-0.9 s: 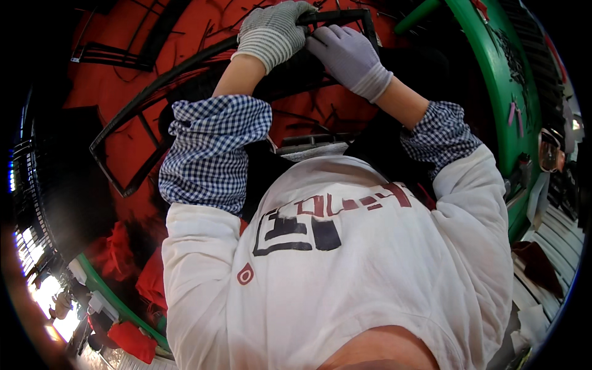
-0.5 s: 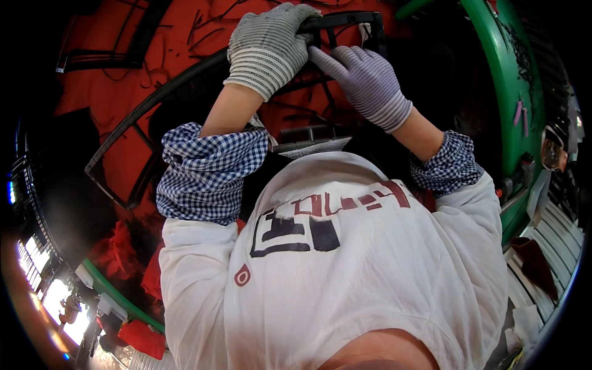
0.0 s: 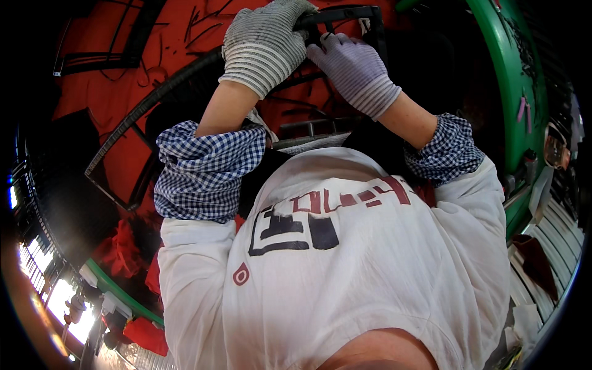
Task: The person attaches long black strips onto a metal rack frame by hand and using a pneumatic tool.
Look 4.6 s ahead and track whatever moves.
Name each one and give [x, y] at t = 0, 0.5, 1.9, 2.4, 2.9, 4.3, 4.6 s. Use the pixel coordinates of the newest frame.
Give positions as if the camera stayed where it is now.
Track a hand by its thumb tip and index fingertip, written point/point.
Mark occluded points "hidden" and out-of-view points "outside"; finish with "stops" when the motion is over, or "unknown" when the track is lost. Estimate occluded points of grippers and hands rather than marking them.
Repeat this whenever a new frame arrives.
black metal rack frame: [205, 69] [204, 76] [221, 105] [224, 106] [227, 112] [213, 107] [213, 104]
long black strip: [314, 37] [386, 130] [380, 61] hidden hidden [352, 123] [316, 73]
left hand: [297, 31]/[302, 13] [306, 42]/[307, 22] [325, 68]/[311, 51] [328, 71]/[326, 46] [328, 80]/[322, 65] [305, 75]/[306, 55] [308, 72]/[293, 56]
right hand: [324, 58]/[307, 43] [344, 86]/[345, 70] [318, 0]/[313, 15] unknown

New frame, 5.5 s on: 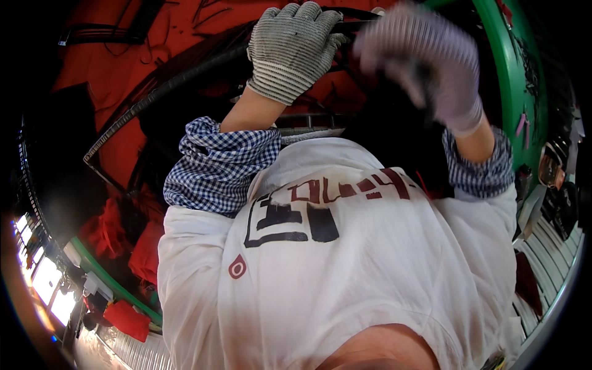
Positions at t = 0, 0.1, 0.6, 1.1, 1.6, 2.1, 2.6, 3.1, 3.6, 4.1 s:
black metal rack frame: [222, 59] [224, 50] [227, 47] [227, 42] [228, 41] [229, 41] [231, 20] [219, 27] [220, 31] [227, 34]
long black strip: [427, 97] [374, 124] [361, 54] [359, 50] [356, 56] [357, 63] [341, 73] [377, 57] [342, 9] [331, 13]
left hand: [337, 37]/[334, 17] [337, 27]/[333, 10] [332, 29]/[334, 4] [332, 27]/outside [339, 25]/outside [335, 13]/outside outside outside [322, 12]/outside [321, 25]/outside
right hand: [379, 64]/[353, 47] [372, 87]/[344, 67] [374, 27]/[370, 7] [377, 29]/[371, 20] [370, 17]/[374, 11] [372, 16]/[378, 8] [354, 55]/[344, 35] [387, 46]/[384, 28] outside outside

